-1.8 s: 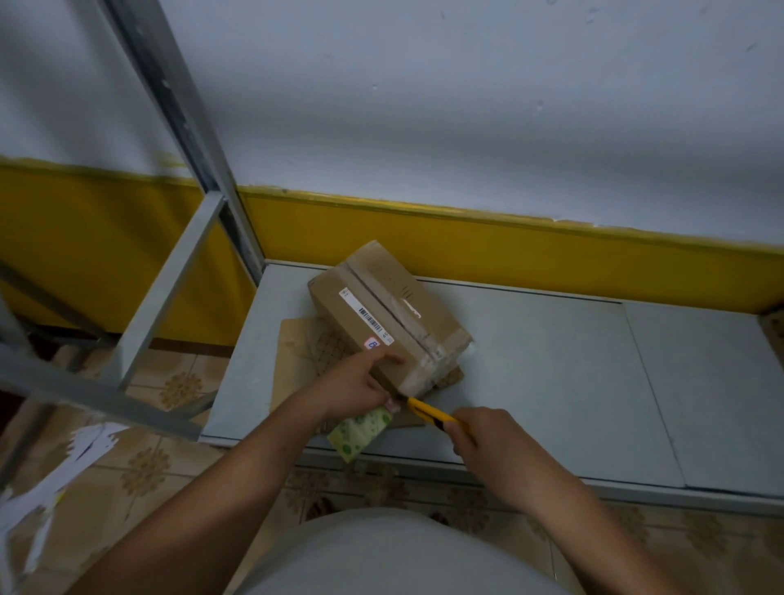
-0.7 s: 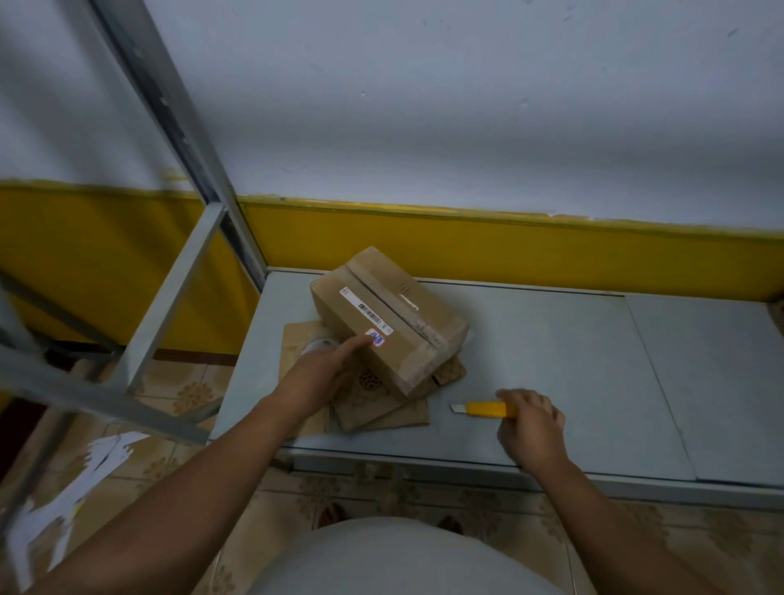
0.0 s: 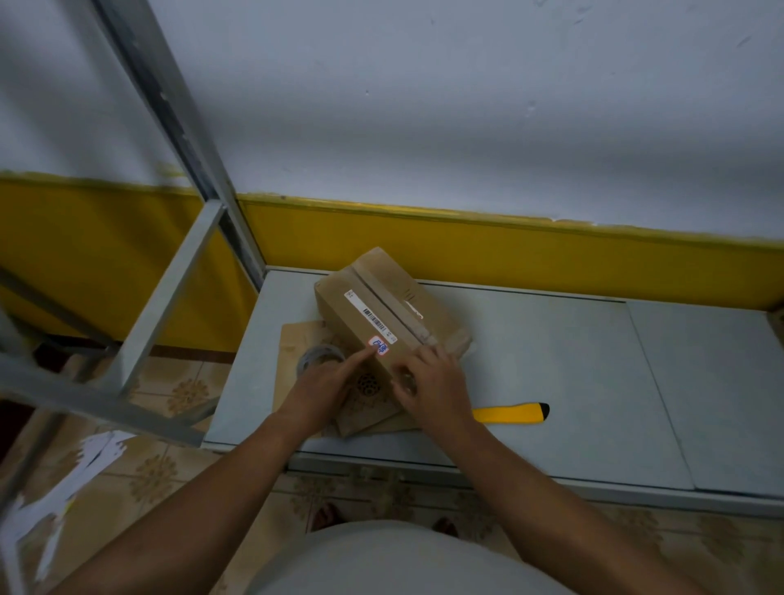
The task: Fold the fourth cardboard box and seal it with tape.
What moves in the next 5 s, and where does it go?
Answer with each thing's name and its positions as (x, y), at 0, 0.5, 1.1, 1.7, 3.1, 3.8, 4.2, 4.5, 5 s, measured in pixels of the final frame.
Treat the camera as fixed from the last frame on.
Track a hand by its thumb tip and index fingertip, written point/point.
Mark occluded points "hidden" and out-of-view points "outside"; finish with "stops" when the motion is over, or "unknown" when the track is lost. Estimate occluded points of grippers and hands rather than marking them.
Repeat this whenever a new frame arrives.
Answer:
small cardboard box with barcode label: (392, 319) (392, 319) (390, 321) (421, 332) stops
left hand: (351, 381)/(370, 338) (353, 380)/(374, 338) (377, 366)/(370, 333) (396, 399)/(393, 362) (395, 393)/(378, 352) (369, 385)/(371, 378) (374, 398)/(373, 382) (370, 395)/(371, 378) (373, 390)/(377, 381)
right hand: (395, 381)/(398, 368) (387, 393)/(399, 363) (462, 334)/(457, 329) (457, 399)/(458, 379) (442, 391)/(457, 365) (467, 392)/(464, 392) stops

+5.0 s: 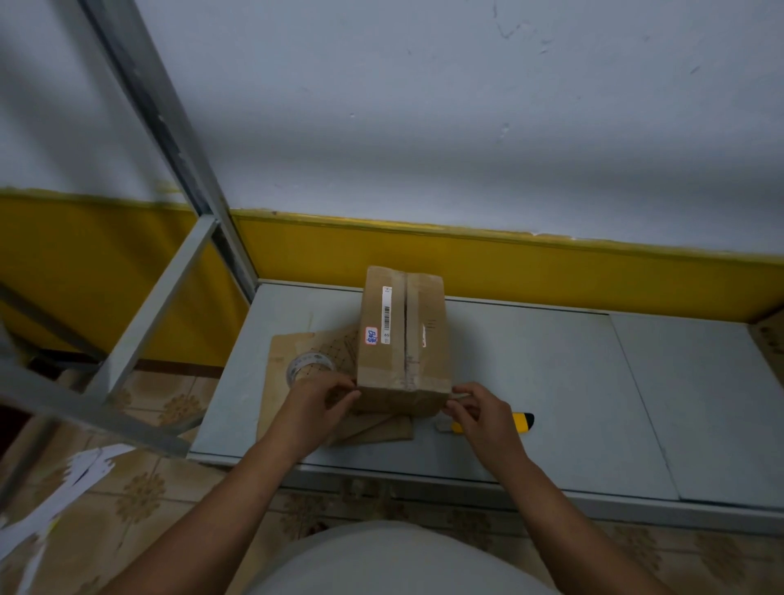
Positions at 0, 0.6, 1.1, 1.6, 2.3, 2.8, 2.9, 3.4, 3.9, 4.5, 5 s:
small cardboard box with barcode label: (404, 337) (401, 338) (403, 336) (398, 334) (404, 324) (420, 322) (433, 322) (432, 325) (423, 326) (405, 334) (402, 337)
left hand: (356, 397)/(361, 389) (341, 401)/(359, 386) (350, 391)/(355, 381) (357, 393)/(354, 395) (380, 350)/(368, 325) (357, 311)/(362, 288) (360, 298)/(368, 275) (376, 256)/(383, 241) (414, 350)/(375, 331) (399, 359)/(364, 329) (393, 351)/(381, 329)
right hand: (452, 406)/(450, 396) (448, 402)/(442, 397) (453, 400)/(446, 393) (439, 401)/(431, 405) (428, 381)/(431, 368) (524, 310)/(533, 313) (529, 295)/(525, 302) (511, 333)/(493, 326) (461, 365)/(486, 359) (409, 374)/(435, 345) (408, 377)/(437, 344)

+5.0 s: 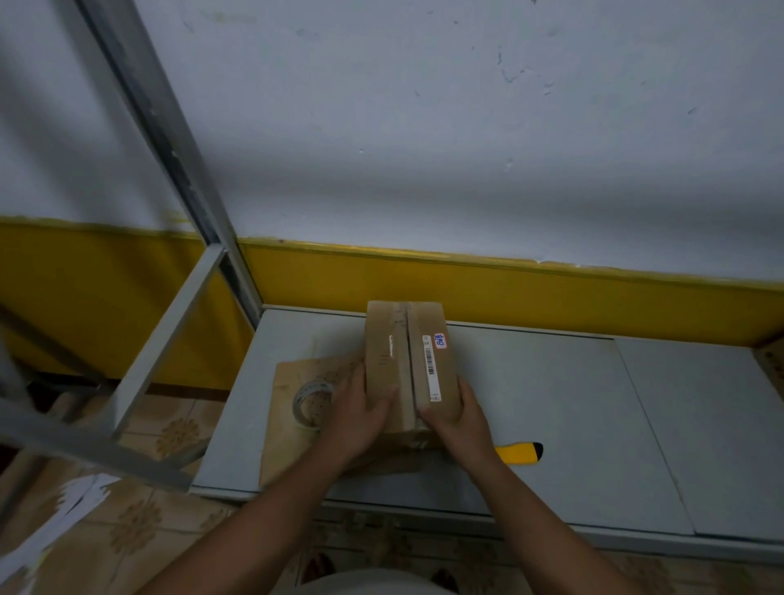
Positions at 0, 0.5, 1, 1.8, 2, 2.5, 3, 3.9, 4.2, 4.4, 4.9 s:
roll of clear packing tape: (315, 404) (303, 399) (352, 362) (366, 361) (366, 360) (367, 369) (368, 373) (386, 387) (388, 389) (359, 395) (345, 407)
left hand: (401, 383)/(389, 359) (320, 425)/(316, 416) (357, 407)/(366, 395) (379, 393)/(382, 395) (380, 391)/(386, 390) (384, 398)/(382, 397) (392, 398)/(390, 400) (402, 398)/(394, 405) (392, 391)/(381, 411) (389, 379)/(359, 410) (376, 393)/(337, 418)
right hand: (416, 408)/(444, 374) (436, 392)/(458, 366) (364, 390)/(370, 324) (392, 382)/(390, 354) (390, 389)/(386, 361) (399, 374)/(399, 350) (401, 379)/(394, 366) (412, 365)/(404, 367) (427, 363)/(419, 372) (442, 356)/(431, 365) (475, 361)/(466, 371)

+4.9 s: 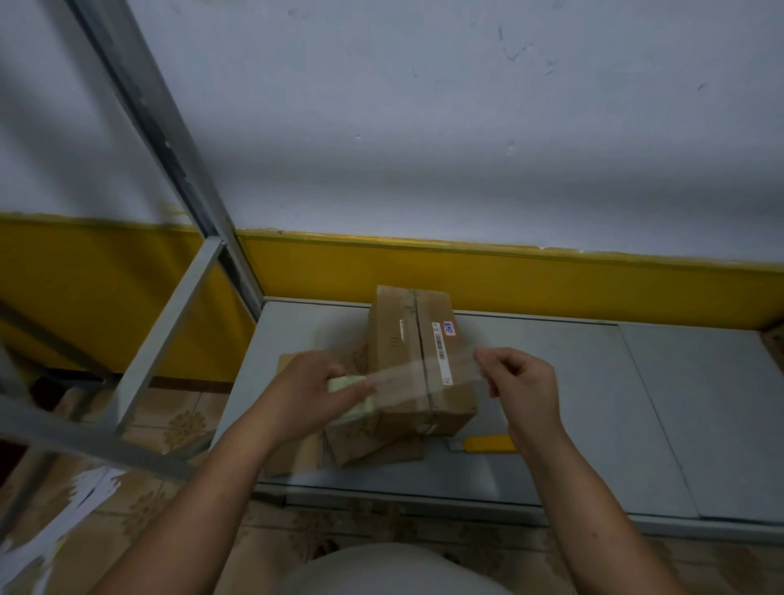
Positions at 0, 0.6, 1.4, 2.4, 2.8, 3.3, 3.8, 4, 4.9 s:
yellow utility knife: (490, 443) (490, 443) (490, 443) (490, 443) (490, 443) (490, 443) (508, 450) (535, 455) (470, 425)
roll of clear packing tape: (347, 399) (323, 424) (323, 428) (367, 424) (403, 447) (423, 455) (420, 463) stops
left hand: (378, 384)/(340, 409) (364, 401)/(316, 412) (372, 411)/(326, 407) (401, 395)/(366, 412) (434, 403)/(412, 434) (450, 409)/(428, 422) (439, 423)/(439, 429) (438, 425)/(424, 410) (440, 427)/(429, 407)
right hand: (479, 350)/(470, 360) (491, 382)/(484, 391) (481, 414)/(480, 423) (503, 381)/(484, 390) (511, 356)/(493, 369) (518, 371)/(508, 375) (517, 471)/(516, 457) (547, 468)/(542, 475) (483, 428)/(499, 456)

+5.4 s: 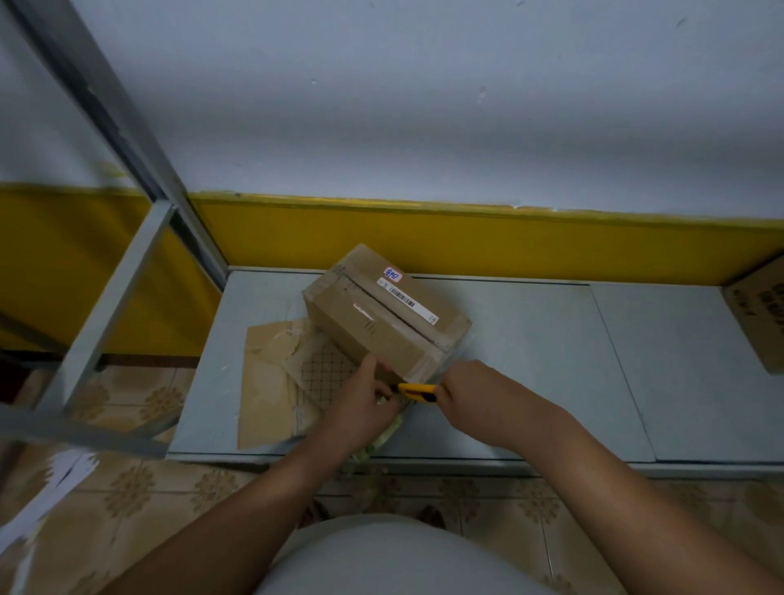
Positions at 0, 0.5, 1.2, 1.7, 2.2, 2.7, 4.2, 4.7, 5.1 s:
small cardboard box with barcode label: (386, 314) (386, 316) (391, 321) (391, 321) (391, 321) (399, 325) (419, 325) stops
yellow utility knife: (419, 391) (430, 401) (471, 429) (482, 408) (525, 417) stops
roll of clear packing tape: (382, 432) (378, 431) (361, 395) (323, 362) stops
left hand: (403, 396)/(397, 375) (402, 395)/(396, 375) (383, 384)/(383, 368) (346, 386)/(366, 362) (338, 395)/(368, 371) (376, 370)/(372, 338) (379, 388)/(366, 369) (375, 380)/(367, 375) (369, 376)/(369, 375)
right hand: (445, 386)/(461, 407) (453, 393)/(470, 414) (478, 426)/(475, 429) (503, 430)/(495, 405) (480, 319)/(482, 308) (464, 343)/(466, 334) (442, 391)/(452, 374) (453, 393)/(454, 369) (458, 390)/(458, 389)

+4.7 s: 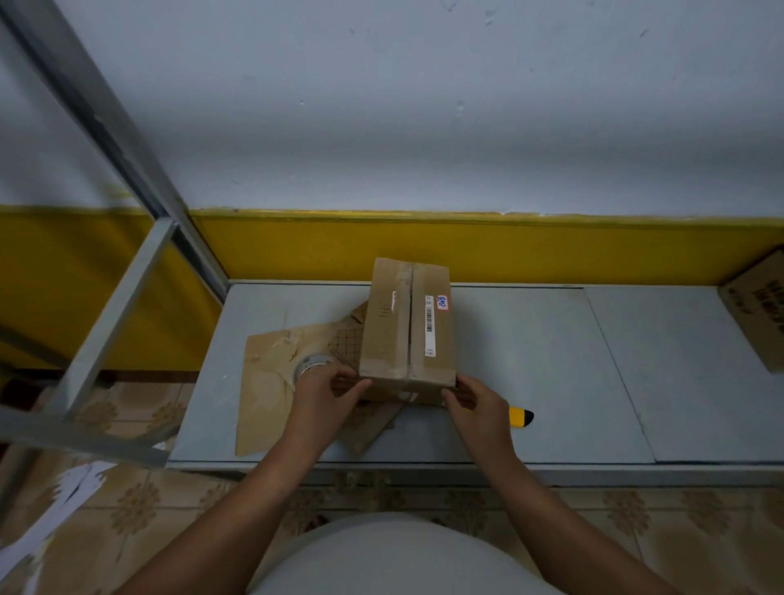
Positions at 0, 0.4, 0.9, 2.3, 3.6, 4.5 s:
small cardboard box with barcode label: (409, 328) (408, 328) (407, 327) (403, 324) (408, 316) (398, 278)
left hand: (367, 384)/(360, 380) (362, 381)/(362, 380) (365, 376)/(358, 376) (353, 379)/(357, 393) (396, 375)/(404, 359) (415, 307)/(365, 268)
right hand: (446, 395)/(446, 372) (451, 392)/(450, 391) (445, 393)/(445, 391) (437, 390)/(442, 387) (409, 382)/(406, 363) (409, 338)/(432, 298)

